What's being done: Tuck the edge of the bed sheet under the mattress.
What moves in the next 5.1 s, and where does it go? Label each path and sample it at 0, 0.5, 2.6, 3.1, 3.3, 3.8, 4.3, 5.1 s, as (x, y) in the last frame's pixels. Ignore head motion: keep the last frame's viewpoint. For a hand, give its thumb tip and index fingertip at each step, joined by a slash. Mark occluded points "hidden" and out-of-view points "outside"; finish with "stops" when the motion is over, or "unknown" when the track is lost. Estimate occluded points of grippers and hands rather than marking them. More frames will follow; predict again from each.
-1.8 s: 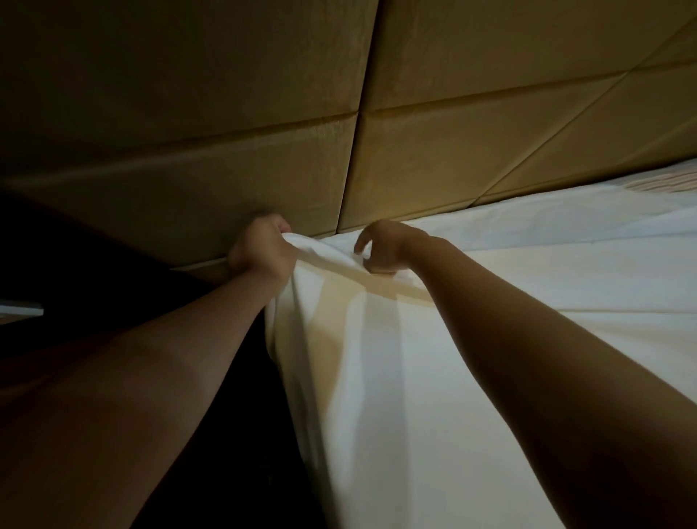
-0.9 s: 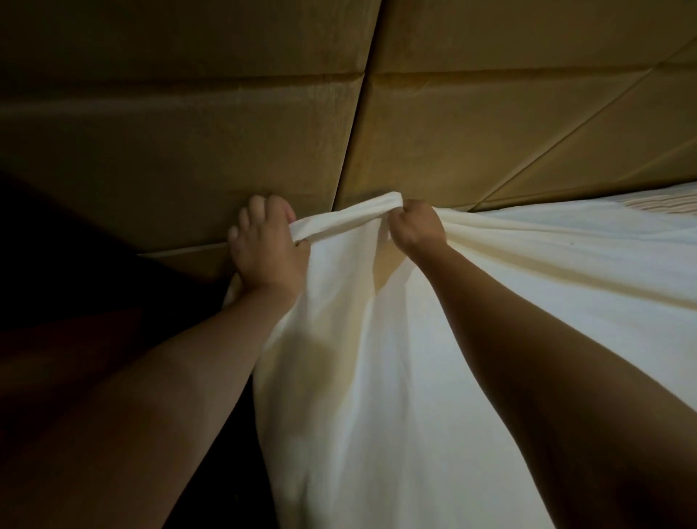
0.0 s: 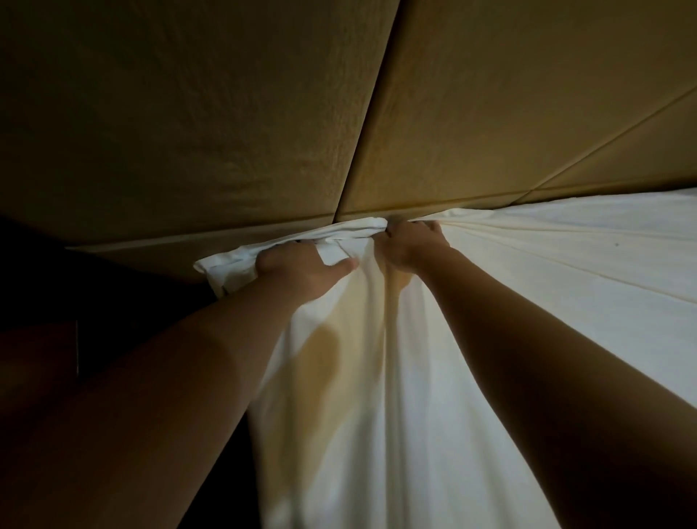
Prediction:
white bed sheet: (419, 371) (394, 368) (428, 351) (529, 346) (542, 342) (591, 331) (585, 323) (564, 311)
left hand: (363, 257)/(313, 253) (336, 241)/(320, 251) (297, 254)/(294, 270) (473, 234)/(469, 204) (514, 237)/(515, 201) (575, 188)/(568, 183) (577, 235)/(590, 221) (551, 207)/(535, 222)
right hand: (379, 228)/(387, 234) (383, 228)/(388, 229) (370, 229)/(363, 233) (520, 230)/(505, 223) (557, 245)/(550, 217) (653, 196)/(641, 192) (639, 200)/(624, 209) (581, 209)/(576, 203)

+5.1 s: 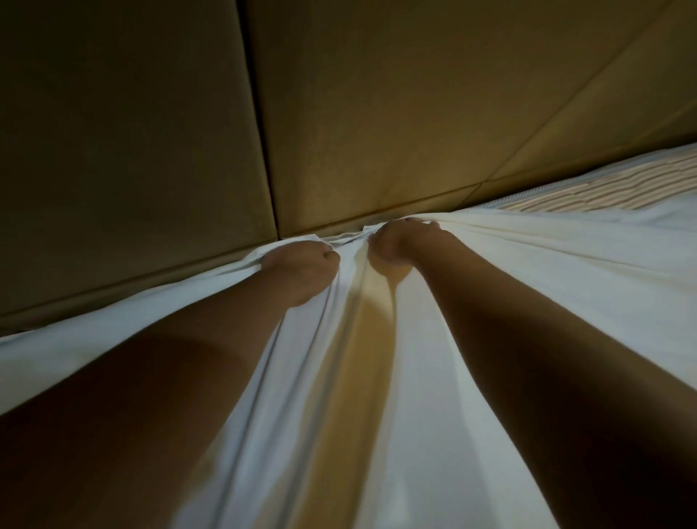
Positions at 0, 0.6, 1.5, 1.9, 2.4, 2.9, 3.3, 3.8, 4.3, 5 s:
white bed sheet: (370, 371) (354, 362) (328, 394) (264, 407) (259, 420) (188, 492) (153, 516) (137, 519) outside outside
left hand: (329, 248)/(324, 266) (334, 246)/(328, 249) (319, 259)/(327, 241) (235, 269)/(231, 291) (221, 281)/(234, 267) (77, 333)/(93, 299) (34, 322)/(57, 295) (25, 336)/(42, 309) outside outside
right hand: (378, 241)/(387, 230) (369, 246)/(378, 244) (348, 238)/(351, 239) (247, 266)/(258, 272) (251, 260)/(271, 254) (154, 348)/(179, 297) (127, 332)/(137, 335) (87, 337)/(103, 337) (11, 375)/(61, 346) outside

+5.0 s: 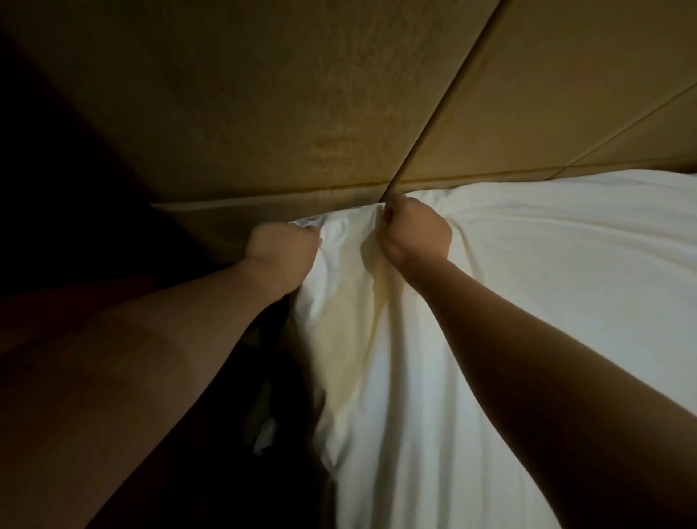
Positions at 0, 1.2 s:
white bed sheet: (436, 360) (406, 343)
left hand: (317, 236)/(310, 237) (305, 226)/(313, 230)
right hand: (391, 209)/(387, 216) (333, 212)/(342, 221)

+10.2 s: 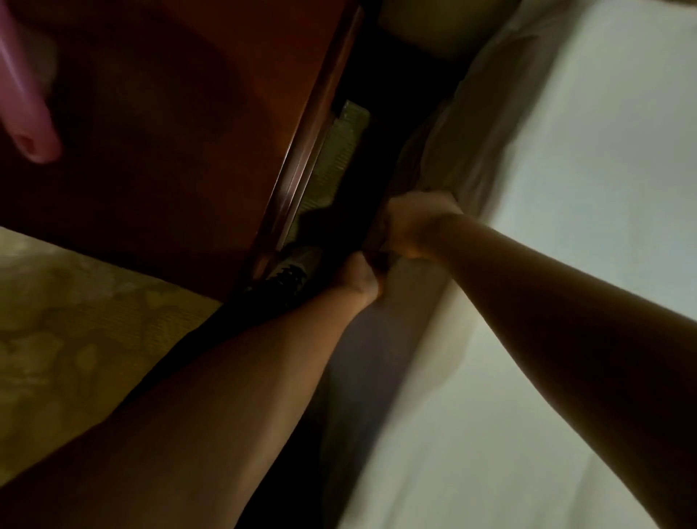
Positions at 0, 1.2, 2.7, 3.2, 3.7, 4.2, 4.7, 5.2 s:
white bed sheet: (479, 382) outside outside outside outside outside (403, 506) (417, 460)
left hand: (380, 268)/(376, 263) outside/(455, 405) outside/(448, 421) outside/(449, 453) outside/(416, 515) (322, 496)/(367, 519) (302, 365)/(332, 368) (311, 355)/(344, 366)
right hand: (389, 230)/(391, 226) outside outside (304, 527)/outside (302, 517)/outside (255, 471)/(302, 483) (277, 423)/(315, 410) (290, 385)/(326, 379)

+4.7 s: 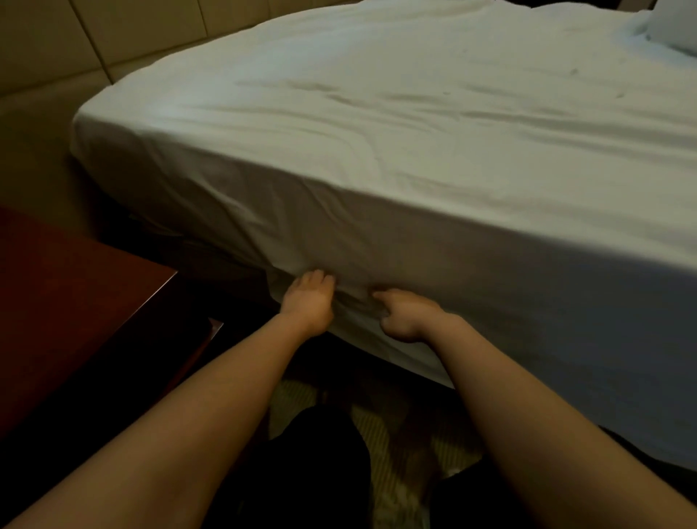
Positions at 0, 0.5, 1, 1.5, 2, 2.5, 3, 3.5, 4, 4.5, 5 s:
white bed sheet: (403, 185) (387, 197) (370, 203) (362, 191) (344, 200) (372, 202) (440, 214) (495, 224) (527, 235) (636, 259) (695, 281)
left hand: (326, 302)/(330, 277) (327, 306)/(339, 279) (332, 296)/(337, 271) (278, 272)/(282, 271) (279, 281)/(277, 268) (306, 288)/(290, 262) (396, 334)/(407, 320) (454, 345)/(467, 315) (461, 350)/(469, 313) (578, 405)/(592, 383) (662, 422)/(670, 380)
right hand: (382, 318)/(371, 290) (358, 325)/(357, 297) (333, 310)/(335, 286) (314, 295)/(319, 293) (297, 302)/(294, 273) (328, 319)/(321, 312) (437, 362)/(437, 324) (485, 351)/(498, 335) (483, 370)/(500, 332) (634, 438)/(629, 395) (696, 418)/(696, 391)

